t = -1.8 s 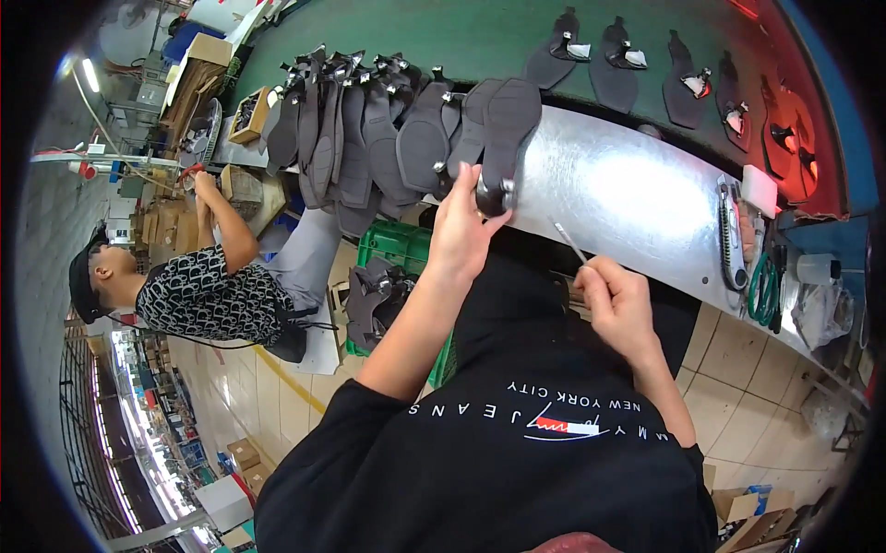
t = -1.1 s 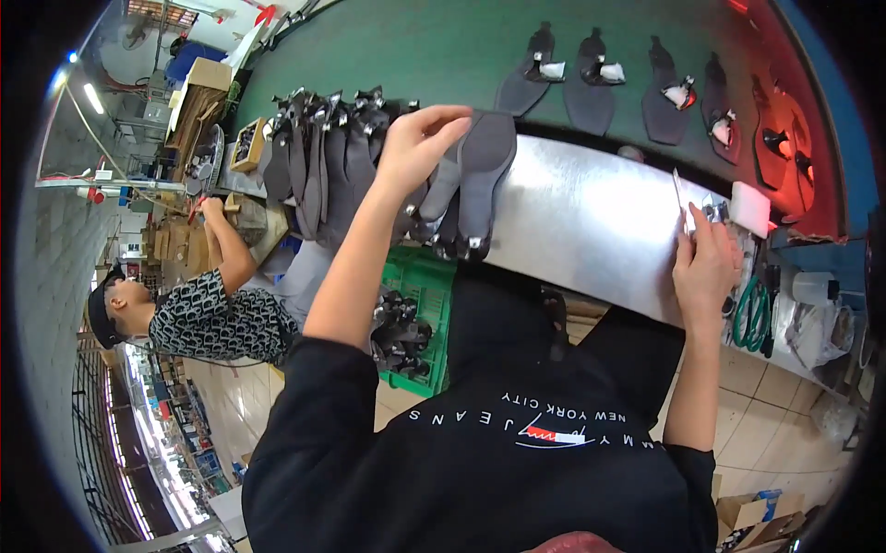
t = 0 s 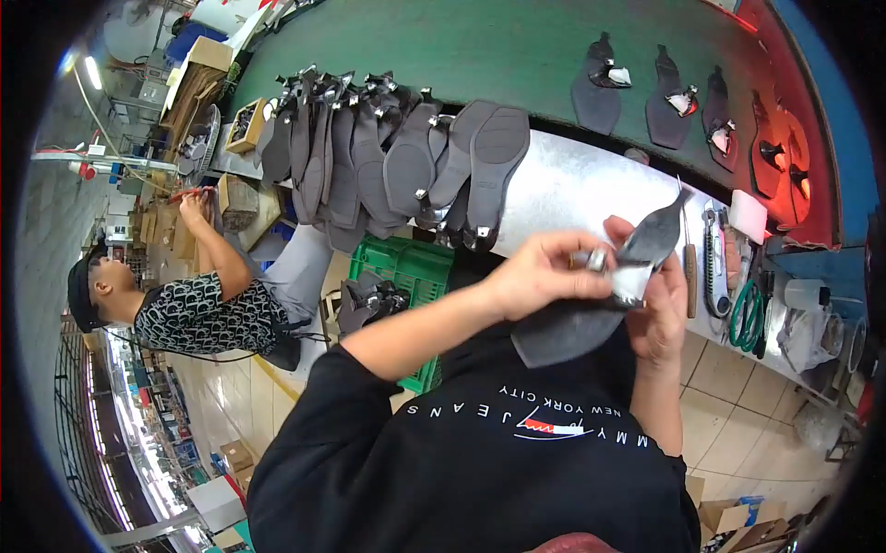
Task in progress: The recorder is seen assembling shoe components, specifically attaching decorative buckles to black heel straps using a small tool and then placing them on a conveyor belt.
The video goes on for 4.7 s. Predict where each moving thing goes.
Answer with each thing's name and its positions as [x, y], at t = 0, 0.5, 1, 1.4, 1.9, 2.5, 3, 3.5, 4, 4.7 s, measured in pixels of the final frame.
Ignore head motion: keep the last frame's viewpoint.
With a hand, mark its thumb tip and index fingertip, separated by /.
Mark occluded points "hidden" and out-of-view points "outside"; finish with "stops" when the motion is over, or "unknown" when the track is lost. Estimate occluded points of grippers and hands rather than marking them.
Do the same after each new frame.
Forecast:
black shoe sole: [595, 304] [596, 291] [580, 317] [578, 319] [572, 325] [574, 328] [582, 317] [582, 314] [577, 317] [570, 320]
glossy black heel: [619, 276] [550, 292] [537, 293] [537, 296] [535, 308] [539, 309] [552, 302] [553, 297] [551, 290] [534, 306]
left hand: [602, 283]/[607, 256] [534, 291]/[543, 261] [525, 298]/[536, 267] [527, 301]/[538, 272] [522, 310]/[541, 282] [515, 319]/[543, 297] [530, 307]/[557, 276] [530, 302]/[559, 269] [535, 296]/[559, 266] [527, 284]/[551, 278]
right hand: [654, 277]/[642, 238] [589, 334]/[615, 313] [584, 344]/[588, 300] [584, 345]/[586, 301] [578, 343]/[578, 299] [576, 347]/[577, 307] [580, 330]/[583, 293] [577, 326]/[572, 313] [553, 339]/[562, 318] [565, 323]/[580, 305]

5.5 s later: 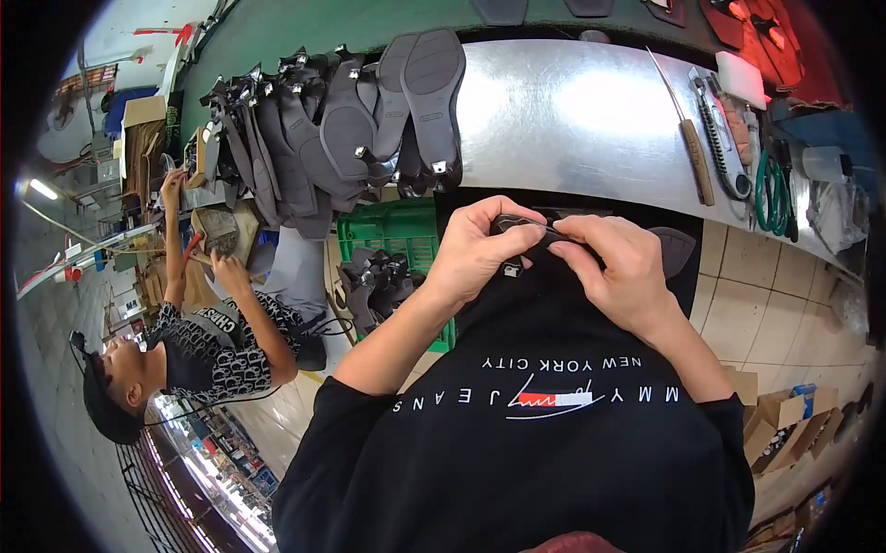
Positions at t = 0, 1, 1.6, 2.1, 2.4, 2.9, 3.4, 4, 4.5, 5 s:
wooden-handled awl: [689, 134] [565, 206] [570, 209] [564, 222] [536, 229] [542, 206] [505, 262] [536, 208] [561, 163] [484, 114]
black sole with attached heel: [392, 100] [392, 100] [392, 100] [392, 100] [392, 100] [392, 100] [392, 100] [392, 100] [392, 100] [405, 134]
black shoe sole: [581, 238] [556, 81] [620, 127] [610, 154] [606, 189] [473, 71] [519, 60] [611, 122] [465, 59] [434, 93]
glossy black heel: [516, 249] [507, 202] [520, 211] [497, 210] [490, 217] [504, 216] [514, 196] [570, 202] [503, 167] [459, 173]
left hand: [537, 231]/[539, 222] [494, 155]/[518, 158] [504, 148]/[533, 165] [422, 160]/[514, 182] [393, 174]/[514, 188] [441, 140]/[515, 131] [470, 117]/[519, 133] [551, 182]/[564, 157] [483, 147]/[476, 111] [401, 102]/[402, 108]
right hand: [566, 246]/[571, 230] [594, 229]/[574, 175] [576, 230]/[563, 185] [581, 239]/[555, 222] [570, 242]/[554, 233] [574, 225]/[571, 221] [539, 268]/[539, 266] [558, 209]/[559, 168] [543, 119]/[550, 85] [438, 121]/[458, 124]

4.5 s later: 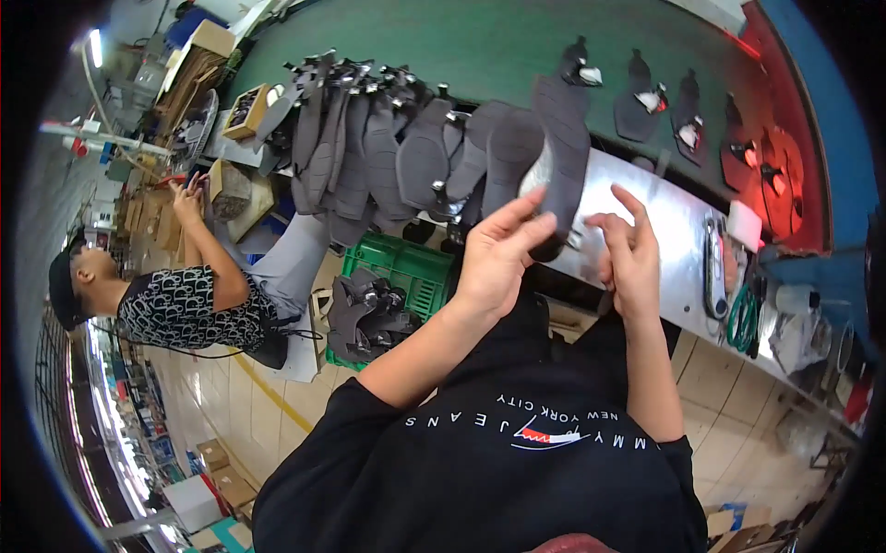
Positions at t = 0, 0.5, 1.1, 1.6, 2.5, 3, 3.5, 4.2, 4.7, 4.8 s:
wooden-handled awl: [595, 256] [541, 196] [565, 172] [555, 208] [694, 231] [691, 242] [699, 271] stops
black sole with attached heel: [473, 152] [471, 186] [497, 185] [470, 223] hidden hidden hidden hidden hidden hidden
black shoe sole: [562, 152] [509, 163] [534, 167] [495, 171] hidden hidden hidden hidden hidden hidden
glossy black heel: [556, 245] [503, 237] [536, 229] [546, 273] hidden hidden hidden hidden hidden hidden
black shoe sole: [573, 64] [573, 64] [573, 64] [573, 64] [573, 64] [571, 81] [637, 164] [612, 302] [600, 306] [600, 307]
glossy black heel: [586, 73] [586, 73] [586, 73] [586, 73] [586, 73] [572, 78] [629, 129] [560, 278] stops
left hand: [551, 224]/[550, 194] [484, 159]/[473, 163] [489, 166]/[493, 180] [486, 189]/[490, 167] [336, 69]/[337, 61] [564, 83]/[549, 69] [610, 150]/[611, 127] [540, 276]/[550, 245] [545, 287]/[552, 254] [545, 287]/[555, 253]
right hand: [597, 219]/[605, 194] [504, 187]/[517, 197] [534, 192]/[540, 187] [546, 205]/[539, 170] [700, 254]/[705, 227] [689, 270]/[695, 239] [704, 273]/[706, 244] [600, 333]/[621, 290] [595, 335]/[609, 289] [594, 336]/[609, 289]

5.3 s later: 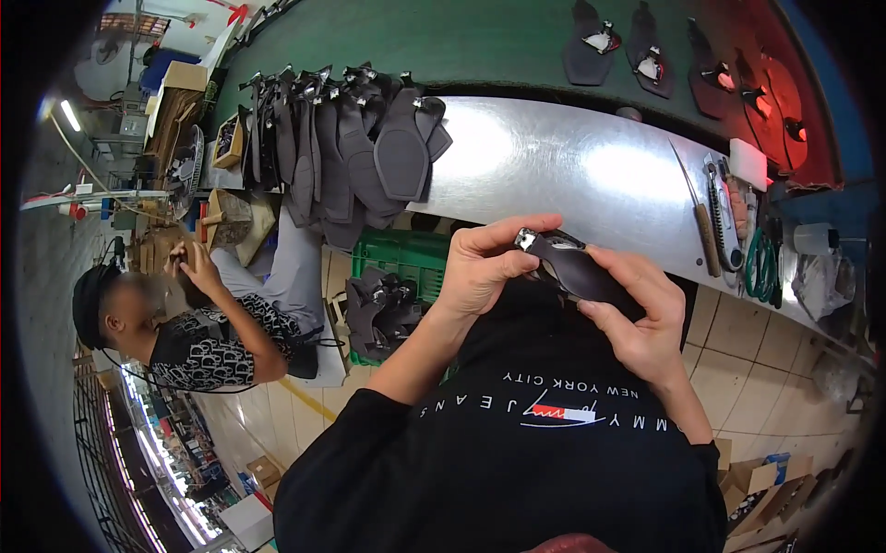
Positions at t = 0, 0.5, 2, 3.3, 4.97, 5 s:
wooden-handled awl: [700, 217] [700, 217] [700, 217] [700, 217] [686, 178] [684, 177]
black shoe sole: [586, 274] [584, 279] [584, 281] [578, 281] [549, 171] [551, 170]
glossy black heel: [537, 250] [537, 251] [552, 262] [542, 271] [480, 235] [483, 240]
left hand: [534, 262]/[543, 220] [531, 269]/[541, 227] [530, 272]/[556, 235] [527, 255]/[550, 227] [472, 214]/[485, 199] [477, 216]/[490, 202]
right hand: [594, 304]/[597, 253] [597, 304]/[598, 251] [583, 299]/[580, 274] [569, 301]/[573, 281] [692, 194]/[698, 172] [687, 199]/[692, 177]

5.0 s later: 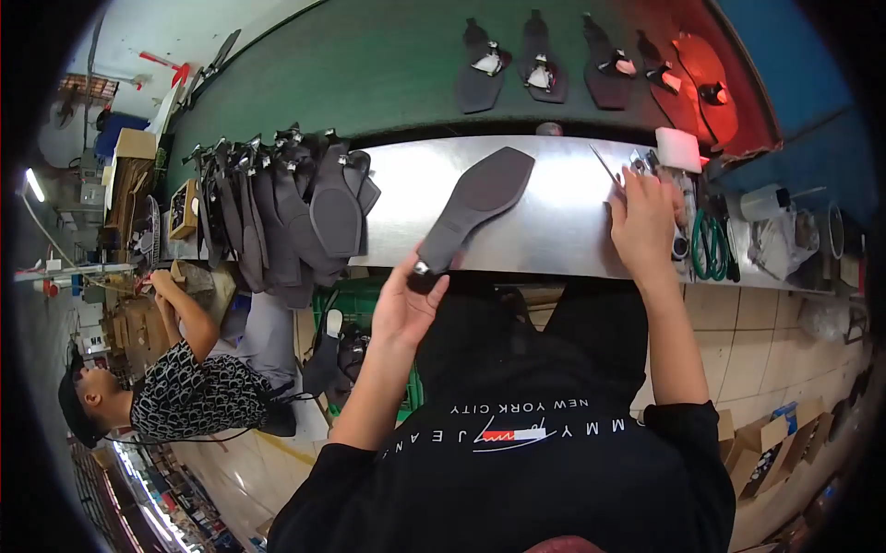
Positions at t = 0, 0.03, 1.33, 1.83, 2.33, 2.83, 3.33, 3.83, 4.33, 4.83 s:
wooden-handled awl: [615, 180] [614, 178] [491, 301] [491, 293] [487, 294] [471, 322] [530, 288] [527, 280] [620, 203] [609, 191]
black shoe sole: [479, 200] [481, 199] [554, 223] [549, 255] [405, 180] [422, 180] [467, 193] [445, 176] [408, 192] [408, 192]
glossy black heel: [422, 275] [426, 279] [460, 289] [448, 299] [453, 293] [472, 284] [514, 269] [518, 261] [406, 266] [406, 266]
black shoe sole: [479, 76] [479, 76] [479, 76] [479, 76] [479, 76] [479, 76] [479, 76] [479, 76] [479, 76] [456, 80]
left hand: [410, 257]/[422, 240] [415, 258]/[428, 241] [414, 247]/[470, 259] [374, 261]/[463, 269] [425, 233]/[451, 259] [434, 227]/[461, 250] [477, 236]/[507, 226] [496, 252]/[497, 222] [383, 181]/[370, 163] [473, 52]/[461, 45]
right hand: [623, 194]/[625, 172] [620, 199]/[622, 177] [502, 309]/[495, 268] [508, 305]/[502, 302] [505, 314]/[502, 306] [488, 337]/[489, 334] [527, 287]/[514, 246] [529, 277]/[514, 245] [623, 215]/[615, 186] [619, 211]/[615, 173]

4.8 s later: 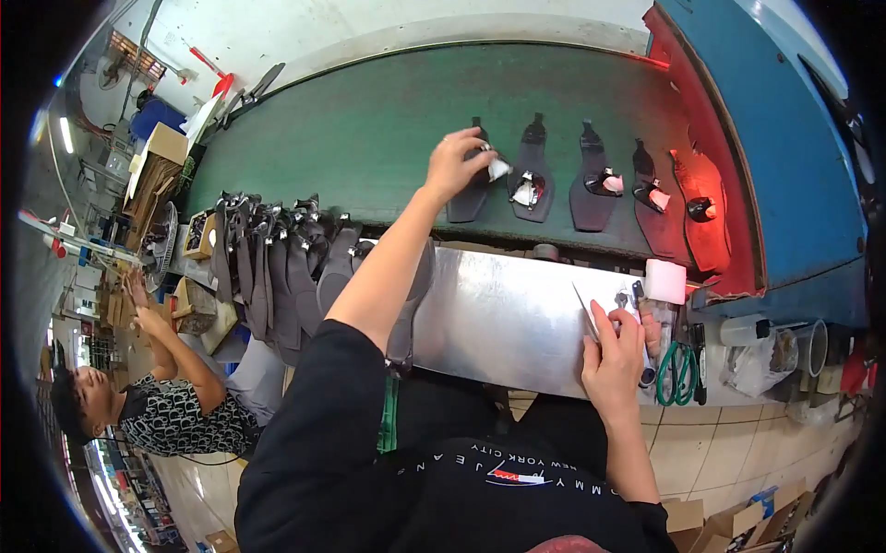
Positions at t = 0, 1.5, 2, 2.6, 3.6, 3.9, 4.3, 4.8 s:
wooden-handled awl: [590, 322] [599, 353] stops
black shoe sole: [469, 187] [502, 405] [498, 416] [495, 417] [504, 421] [501, 416] stops
glossy black heel: [494, 165] [438, 399] [453, 400] [456, 401] [478, 408] [478, 404] [477, 399] [476, 392]
left hand: [489, 159]/[480, 149] [436, 375]/[438, 369] [451, 397]/[460, 367] [453, 404]/[464, 373] [458, 409]/[484, 381] [462, 406]/[486, 378] [466, 402]/[486, 375] [465, 396]/[484, 365]
right hand: [596, 341]/[597, 308] [500, 434]/[508, 399] [503, 436]/[504, 398] [502, 438]/[499, 401] [500, 430]/[500, 403] [499, 426]/[495, 416] [492, 431]/[489, 418] [489, 428]/[492, 416]

